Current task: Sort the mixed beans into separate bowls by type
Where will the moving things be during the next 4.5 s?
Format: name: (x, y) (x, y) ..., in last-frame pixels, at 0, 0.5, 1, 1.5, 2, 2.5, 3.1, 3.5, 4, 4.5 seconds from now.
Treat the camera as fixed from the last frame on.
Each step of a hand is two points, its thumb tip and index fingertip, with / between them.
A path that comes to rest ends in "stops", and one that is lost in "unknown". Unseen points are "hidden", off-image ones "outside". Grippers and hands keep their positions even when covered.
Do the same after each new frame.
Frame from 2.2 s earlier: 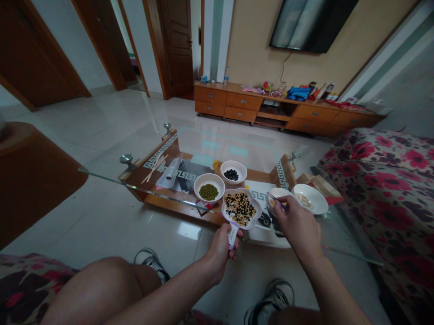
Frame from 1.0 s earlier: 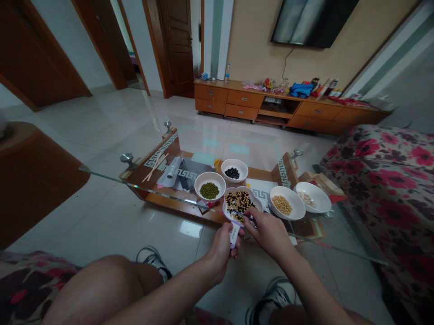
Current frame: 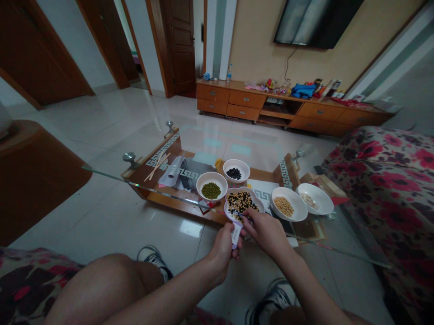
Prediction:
metal tweezers: (244, 216) (244, 216) (245, 217) (244, 216) (244, 216) (246, 211) (233, 196) (244, 214) (241, 216) (241, 216)
right hand: (244, 218)/(244, 218) (245, 218)/(245, 218) (246, 218)/(246, 218) (245, 218)/(244, 217) (244, 218)/(244, 218) (246, 212)/(245, 211) (234, 198)/(232, 195) (244, 215)/(243, 214) (242, 218)/(241, 218) (242, 219)/(241, 219)

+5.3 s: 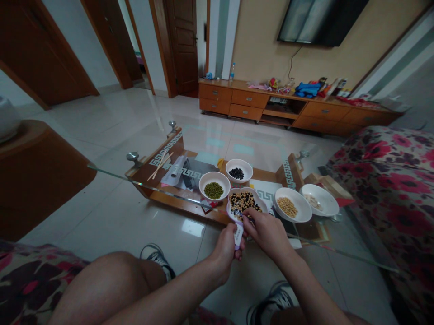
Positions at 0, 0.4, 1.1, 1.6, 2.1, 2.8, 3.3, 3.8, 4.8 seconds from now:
lilac handled sieve of mixed beans: (243, 207) (241, 207) (243, 207) (243, 207) (243, 207) (243, 207) (243, 207) (235, 210) (245, 209)
metal tweezers: (245, 216) (245, 204) (250, 208) (246, 211) (245, 211) (245, 212) (246, 211) (233, 196) (242, 212)
right hand: (245, 217)/(245, 219) (244, 205)/(242, 204) (248, 209)/(248, 208) (245, 212)/(245, 212) (244, 212)/(245, 212) (245, 212)/(245, 212) (245, 212)/(245, 212) (236, 199)/(233, 195) (258, 216)/(260, 220)

